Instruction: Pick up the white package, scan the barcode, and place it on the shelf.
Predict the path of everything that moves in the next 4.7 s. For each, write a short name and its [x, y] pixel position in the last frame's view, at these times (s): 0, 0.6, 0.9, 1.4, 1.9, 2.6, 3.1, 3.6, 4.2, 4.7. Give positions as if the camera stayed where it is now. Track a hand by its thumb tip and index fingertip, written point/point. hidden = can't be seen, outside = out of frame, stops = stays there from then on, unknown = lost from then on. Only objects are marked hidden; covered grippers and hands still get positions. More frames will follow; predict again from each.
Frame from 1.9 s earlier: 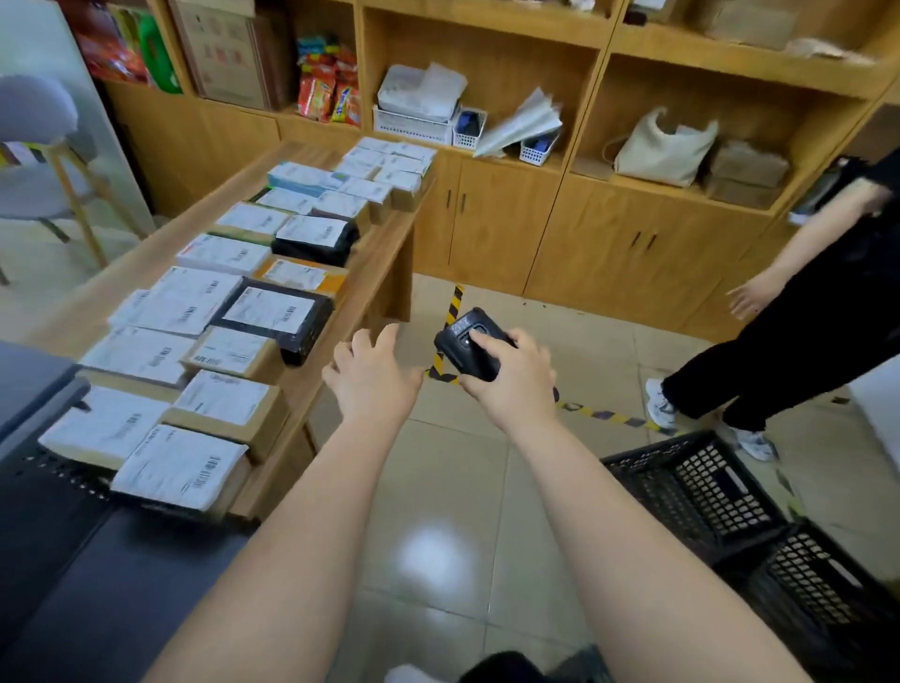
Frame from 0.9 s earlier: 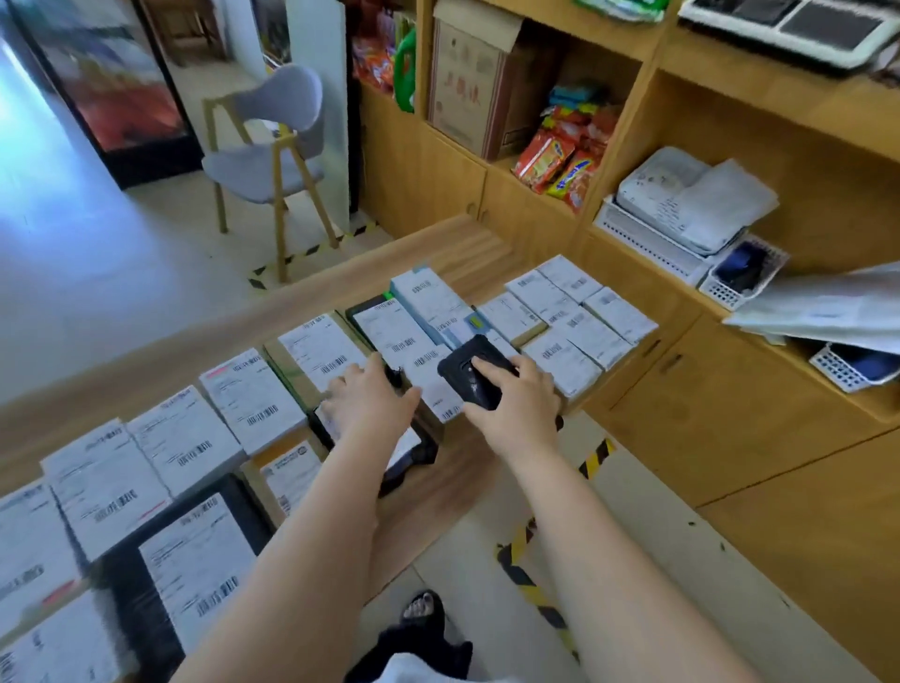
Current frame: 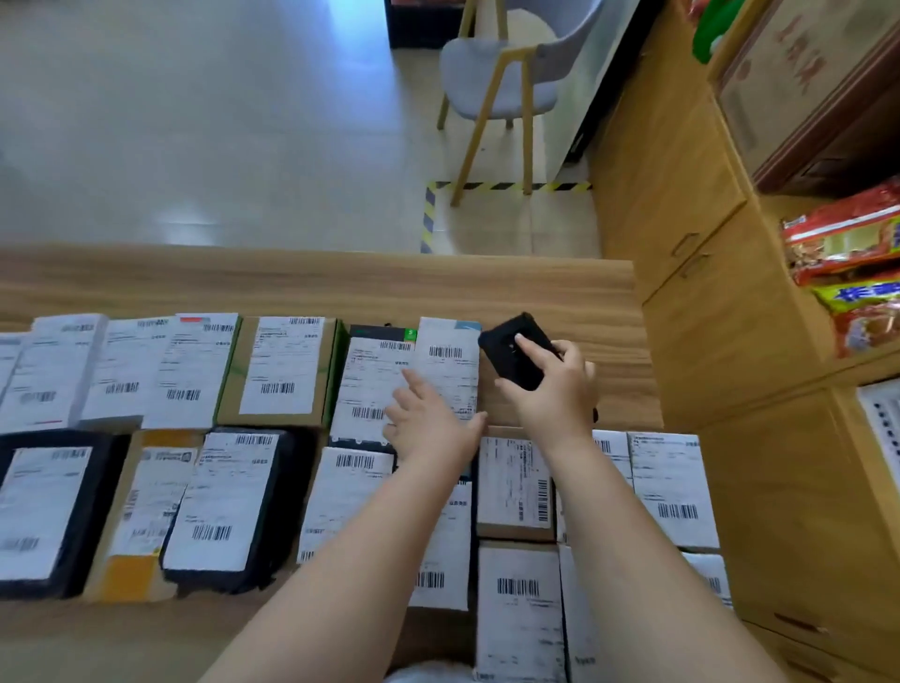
black handheld barcode scanner: [520, 352] [530, 273] [406, 309] [305, 354] [189, 432] outside hidden hidden hidden hidden
white and blue box: [447, 366] [415, 246] [274, 231] [171, 255] outside outside hidden hidden hidden hidden
left hand: [481, 411]/[399, 367] [429, 313]/[351, 234] [264, 294]/[254, 199] [165, 313]/[152, 216] [10, 432]/outside outside unknown
right hand: [498, 376]/[517, 334] [508, 297]/[531, 248] [375, 287]/[384, 271] [262, 316]/[290, 345] [104, 419]/[166, 415] outside unknown

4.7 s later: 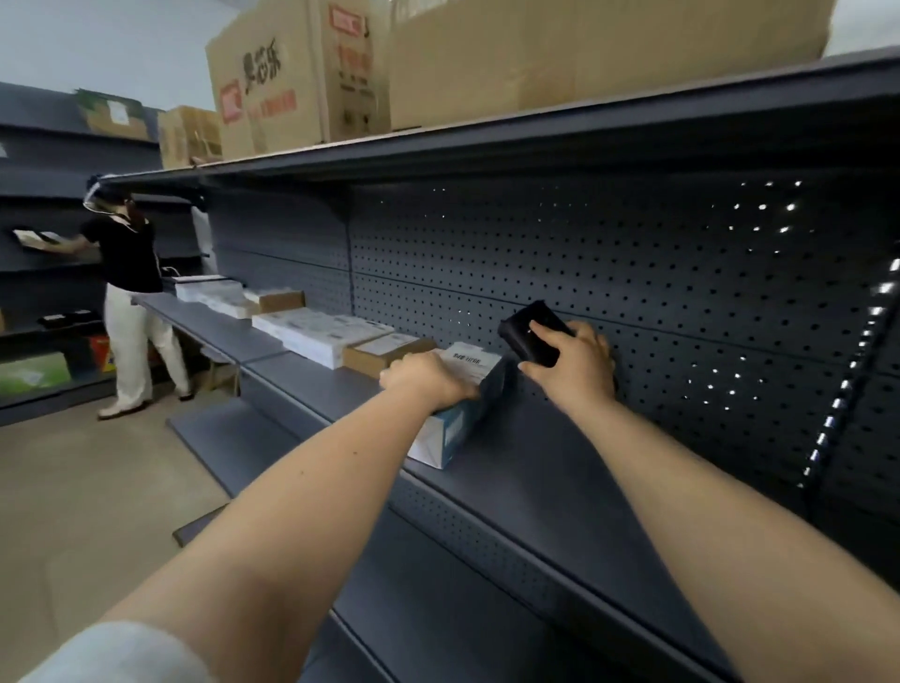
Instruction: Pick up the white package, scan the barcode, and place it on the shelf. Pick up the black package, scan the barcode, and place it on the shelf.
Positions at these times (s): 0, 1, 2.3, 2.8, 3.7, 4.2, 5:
black handheld barcode scanner: [537, 335] [538, 362] hidden hidden hidden hidden hidden
white and blue box: [458, 399] [408, 362] hidden hidden hidden hidden hidden
left hand: [489, 396]/[435, 373] [464, 398]/[480, 364] unknown
right hand: [520, 361]/[533, 320] [519, 382]/[543, 347] unknown

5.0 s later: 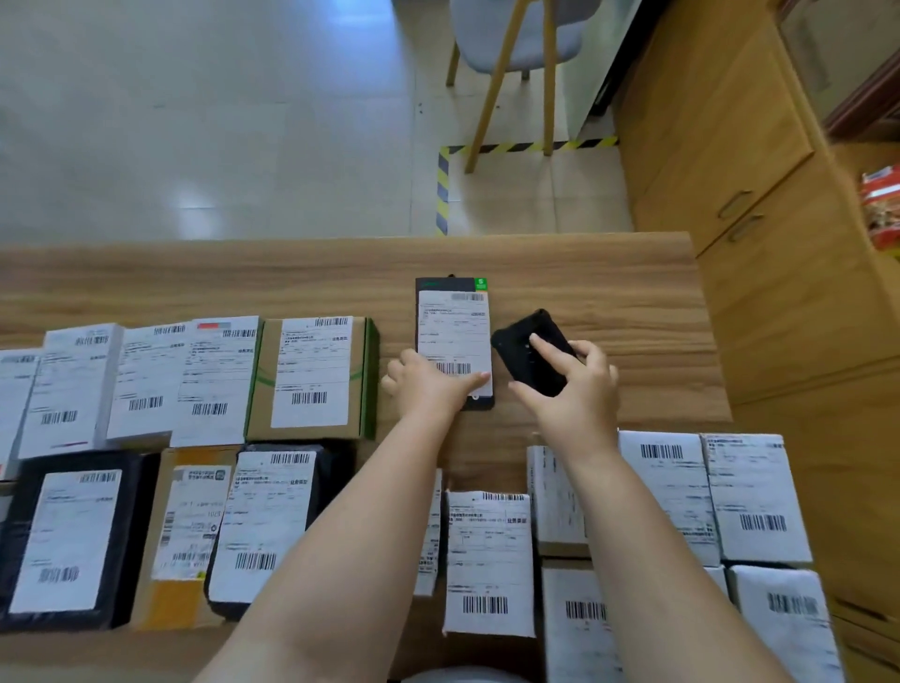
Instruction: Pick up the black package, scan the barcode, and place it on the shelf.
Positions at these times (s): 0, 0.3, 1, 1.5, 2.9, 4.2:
black handheld barcode scanner: [536, 353] [525, 350] [357, 380] [327, 400] outside hidden
black box with green corner: [454, 341] [464, 339] [247, 279] [194, 309] outside hidden
left hand: [486, 372]/[414, 360] [448, 355]/[422, 343] [280, 350]/[223, 322] [233, 374]/[174, 353] unknown
right hand: [513, 379]/[532, 333] [505, 376]/[523, 328] [350, 417]/[342, 359] [321, 439]/[310, 382] unknown

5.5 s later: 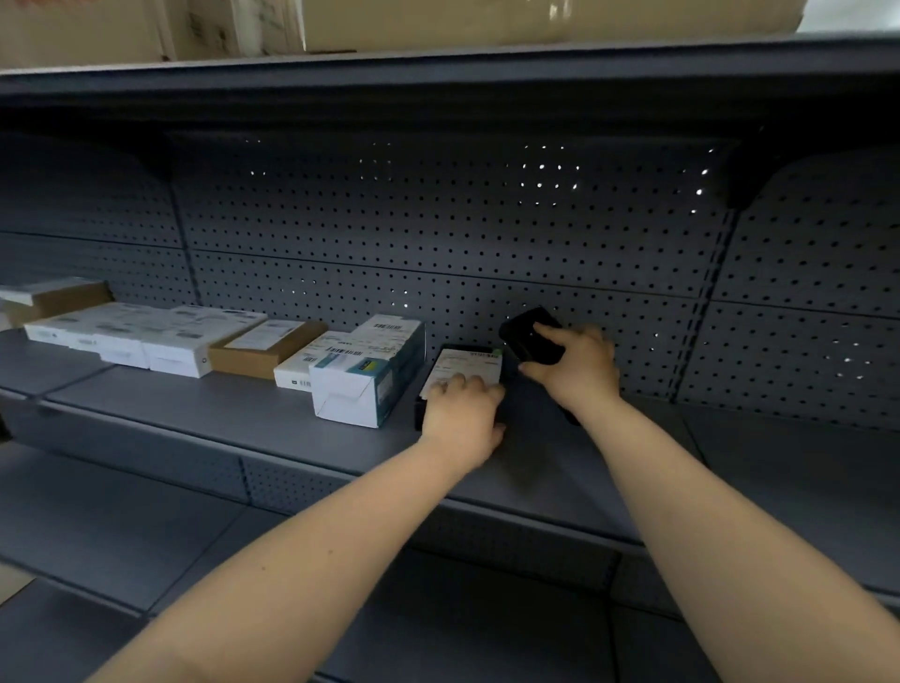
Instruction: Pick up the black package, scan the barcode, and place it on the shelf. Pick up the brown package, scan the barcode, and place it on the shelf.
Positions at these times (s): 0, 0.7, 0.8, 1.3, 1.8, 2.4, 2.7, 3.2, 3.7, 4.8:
black handheld barcode scanner: [536, 338] [727, 402] [844, 435] hidden hidden hidden outside outside outside outside
black box with green corner: [461, 380] [443, 380] stops
left hand: [501, 421]/[495, 385] [629, 443]/[624, 399] [729, 464]/[722, 415] outside unknown
right hand: [521, 362]/[537, 320] [702, 437]/[728, 379] [813, 476]/[846, 412] unknown

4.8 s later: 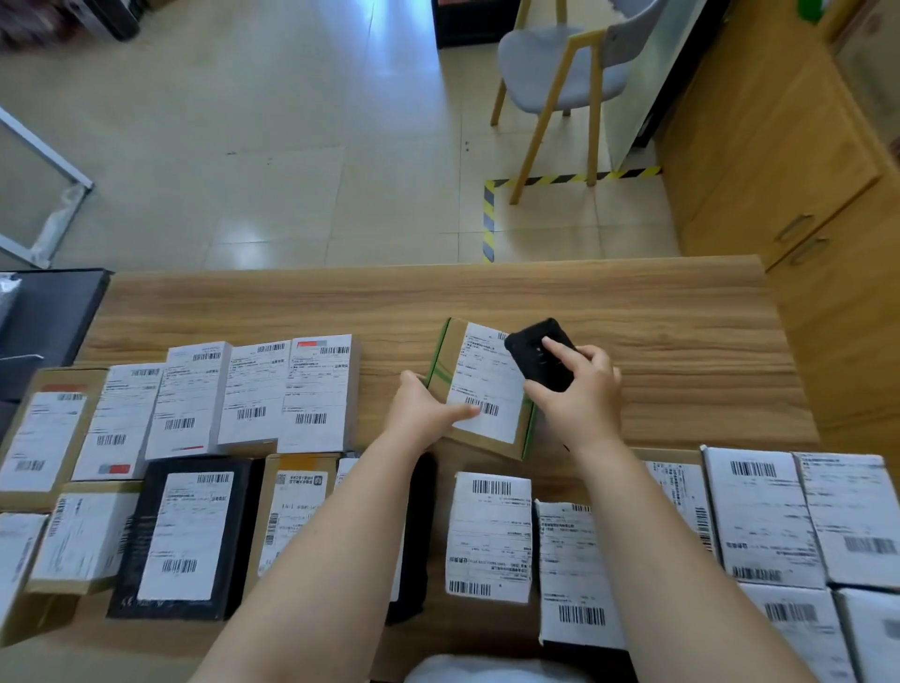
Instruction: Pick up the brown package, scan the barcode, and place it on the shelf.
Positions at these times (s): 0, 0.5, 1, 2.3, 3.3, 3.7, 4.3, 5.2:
black handheld barcode scanner: [544, 355] [427, 347] [303, 386] hidden hidden outside outside outside
brown box with green trim: [485, 386] [340, 299] [202, 318] hidden hidden outside outside outside
left hand: [481, 406]/[426, 385] [340, 360]/[301, 335] [227, 375]/[168, 351] unknown
right hand: [527, 380]/[544, 339] [416, 375]/[424, 323] [295, 415]/[295, 367] unknown

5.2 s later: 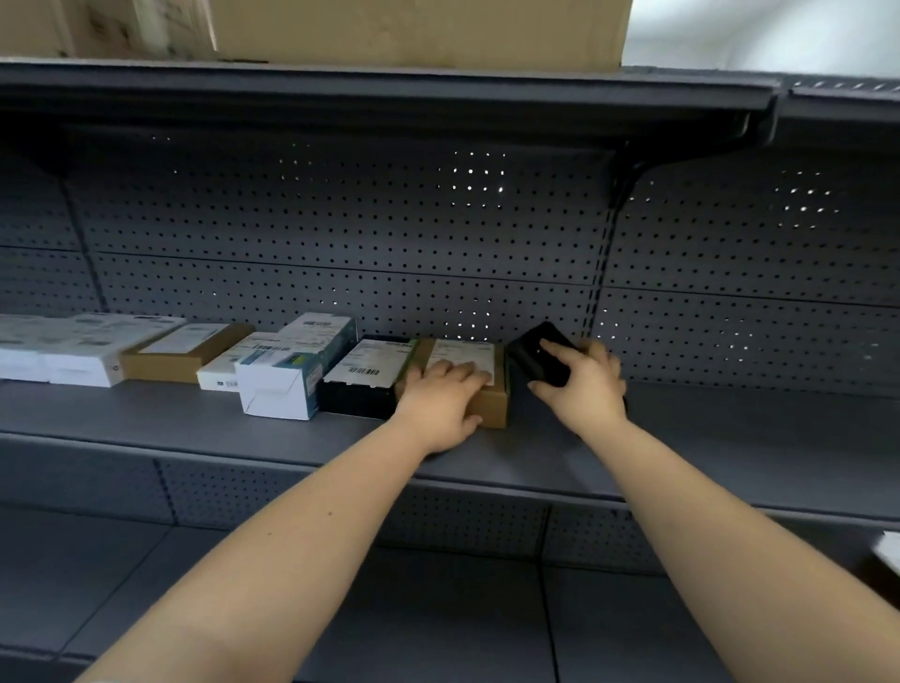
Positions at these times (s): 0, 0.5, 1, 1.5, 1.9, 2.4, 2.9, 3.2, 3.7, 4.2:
black handheld barcode scanner: [544, 355] [883, 424] outside outside outside outside outside outside outside outside
left hand: [478, 413]/[488, 369] [777, 459]/[784, 404] outside outside outside outside outside outside outside outside
right hand: [534, 379]/[545, 334] [852, 452]/[888, 402] outside outside outside outside outside outside outside outside

